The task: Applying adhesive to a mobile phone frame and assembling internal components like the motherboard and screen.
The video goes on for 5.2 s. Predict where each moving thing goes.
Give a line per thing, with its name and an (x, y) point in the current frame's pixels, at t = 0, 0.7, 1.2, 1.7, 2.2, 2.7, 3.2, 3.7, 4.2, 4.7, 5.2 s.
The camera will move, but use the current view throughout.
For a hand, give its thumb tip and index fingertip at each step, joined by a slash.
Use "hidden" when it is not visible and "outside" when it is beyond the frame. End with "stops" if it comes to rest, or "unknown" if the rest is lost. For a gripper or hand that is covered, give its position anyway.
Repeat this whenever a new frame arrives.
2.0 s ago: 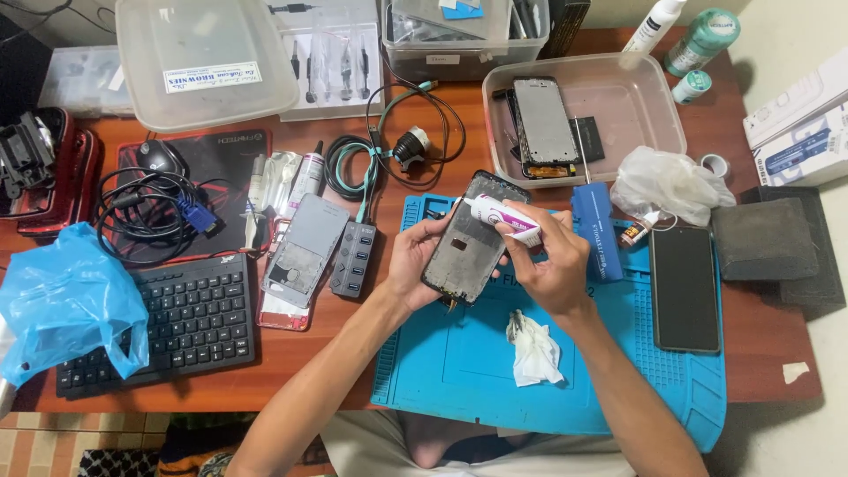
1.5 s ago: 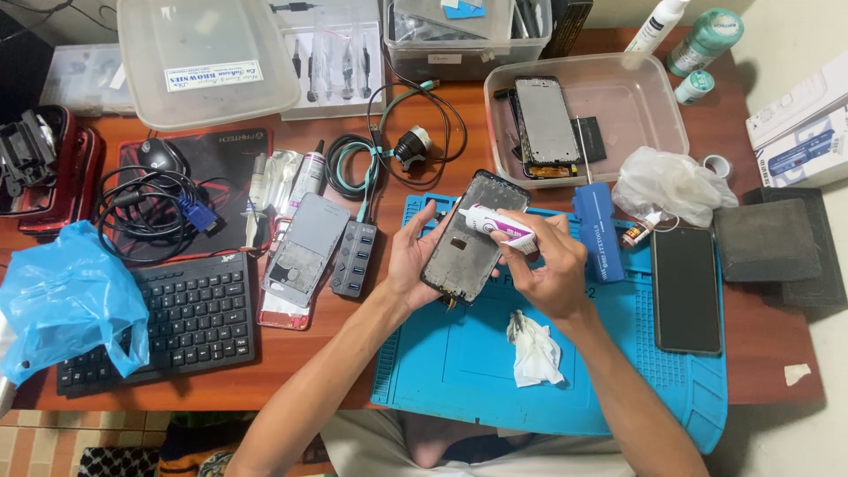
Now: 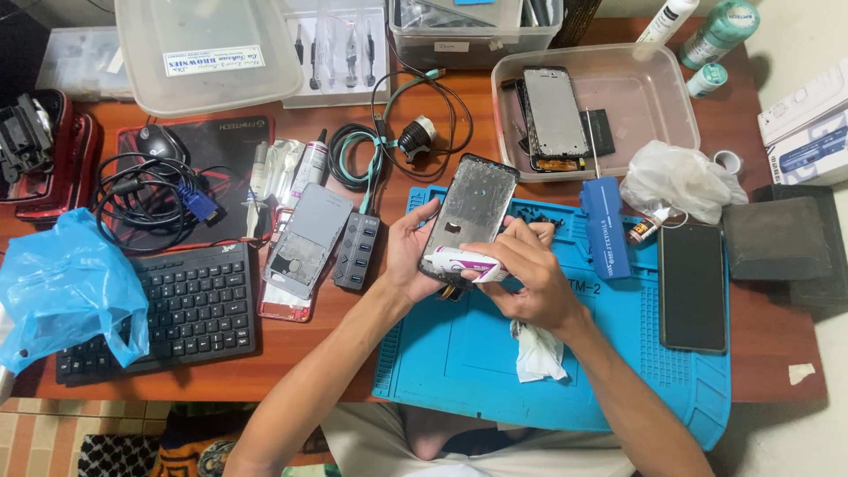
white and purple glue tube: (466, 264) (469, 262) (469, 262) (471, 260) (473, 258) (473, 254) (478, 248) (478, 245) (481, 244) stops
right hand: (463, 272)/(459, 249) (466, 270)/(462, 246) (467, 269)/(462, 246) (469, 267)/(465, 241) (471, 266)/(469, 241) (472, 266)/(470, 240) (475, 259)/(475, 232) (475, 255)/(476, 229) (479, 253)/(479, 229) stops

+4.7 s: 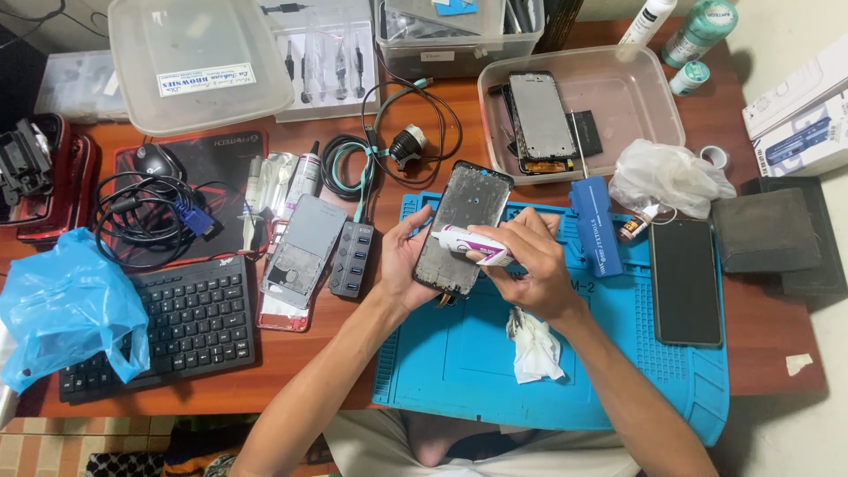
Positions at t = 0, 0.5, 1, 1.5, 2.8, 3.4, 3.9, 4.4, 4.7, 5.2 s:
gray phone frame with black rim: (462, 228) (463, 228) (466, 231) (466, 233) (472, 237) (470, 236) (468, 234) (467, 234) (467, 234) (477, 245)
white and purple glue tube: (474, 245) (475, 244) (481, 239) (485, 234) (505, 217) (498, 226) (491, 233) (484, 242) (480, 246) (560, 190)
left hand: (431, 210)/(464, 212) (432, 210)/(462, 214) (432, 214)/(464, 216) (438, 211)/(470, 215) (454, 215)/(488, 221) (447, 213)/(484, 217) (441, 211)/(476, 215) (437, 215)/(469, 220) (438, 216)/(468, 221) (456, 221)/(493, 218)
right hand: (470, 251)/(470, 227) (471, 252)/(472, 227) (476, 245)/(477, 219) (483, 239)/(483, 216) (499, 220)/(504, 196) (491, 230)/(495, 207) (486, 237)/(489, 214) (479, 244)/(480, 222) (476, 250)/(476, 229) (558, 196)/(549, 199)

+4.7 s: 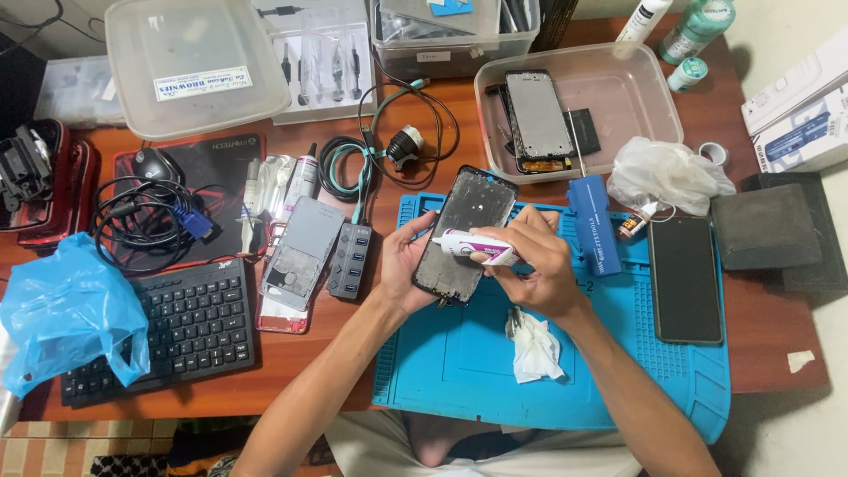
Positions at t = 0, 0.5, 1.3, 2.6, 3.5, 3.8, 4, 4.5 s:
gray phone frame with black rim: (465, 235) (474, 245) stops
white and purple glue tube: (477, 246) (557, 190) (527, 213) (524, 217) (519, 222) (519, 219) (520, 222) (527, 215)
left hand: (436, 217)/(465, 221) (453, 221)/(490, 218) (448, 231)/(483, 206) (452, 231)/(487, 212) (454, 228)/(490, 216) stops
right hand: (474, 251)/(473, 229) (554, 196)/(546, 199) (520, 216)/(527, 199) (516, 218)/(523, 205) (512, 225)/(519, 208) (513, 221)/(519, 204) (512, 224)/(519, 206) (518, 219)/(525, 203)

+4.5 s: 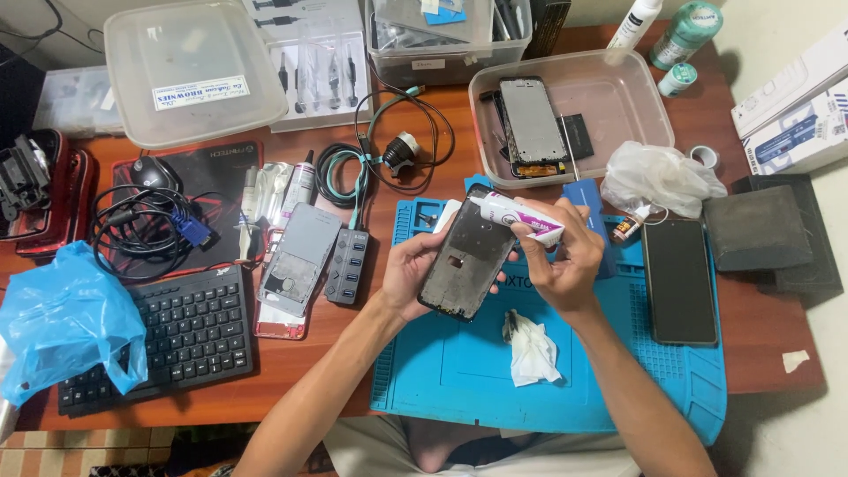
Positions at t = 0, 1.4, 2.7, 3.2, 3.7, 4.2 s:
gray phone frame with black rim: (469, 252) (487, 264) (470, 241) stops
white and purple glue tube: (521, 217) (603, 156) (464, 236) (462, 235) stops
left hand: (449, 231)/(488, 225) (458, 265)/(487, 202) (420, 210)/(468, 194) stops
right hand: (511, 222)/(519, 206) (623, 165)/(597, 181) (457, 242)/(457, 227) (456, 242)/(456, 225) (454, 242)/(454, 229) (453, 245)/(453, 234)

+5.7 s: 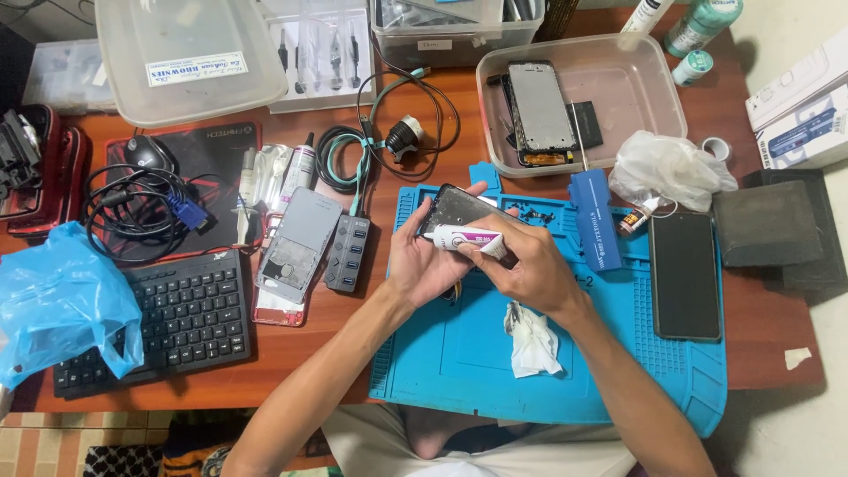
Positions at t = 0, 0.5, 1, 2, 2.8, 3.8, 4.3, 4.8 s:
white and purple glue tube: (468, 240) (467, 237) (468, 235) (479, 226) (482, 221) (488, 213) stops
right hand: (465, 245)/(459, 234) (464, 247)/(461, 230) (467, 244)/(463, 228) (474, 229)/(472, 216) (476, 226)/(475, 215) (479, 220)/(482, 208) (483, 218)/(485, 212) (485, 216)/(488, 207)

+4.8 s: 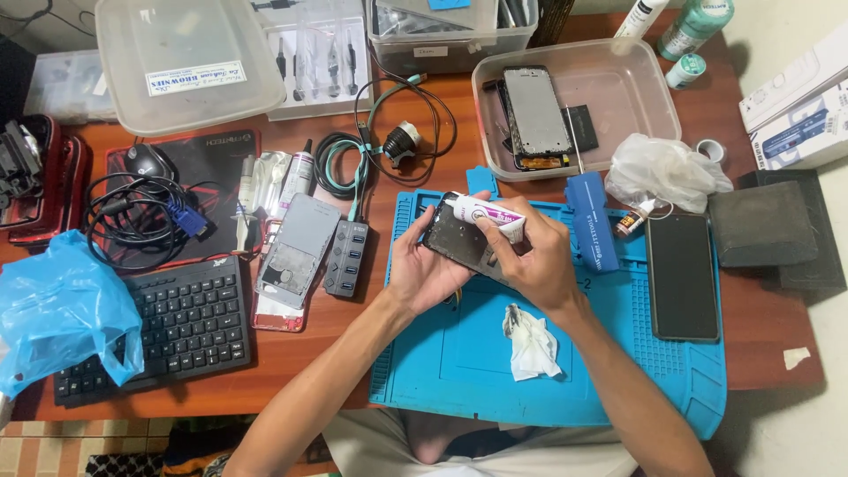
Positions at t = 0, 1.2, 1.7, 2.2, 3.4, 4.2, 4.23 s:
gray phone frame with black rim: (482, 242) (484, 244) (449, 212) (494, 206) (476, 219) stops
white and purple glue tube: (489, 215) (495, 212) (558, 173) (567, 162) (495, 226) stops
left hand: (433, 207)/(482, 194) (430, 213)/(475, 205) (380, 189)/(428, 167) (412, 201)/(466, 179) (441, 221)/(456, 203) (437, 215)/(460, 201) (437, 215)/(460, 201)
right hand: (481, 220)/(484, 211) (487, 216)/(491, 204) (565, 179)/(559, 163) (588, 170)/(579, 148) (486, 232)/(489, 215) stops

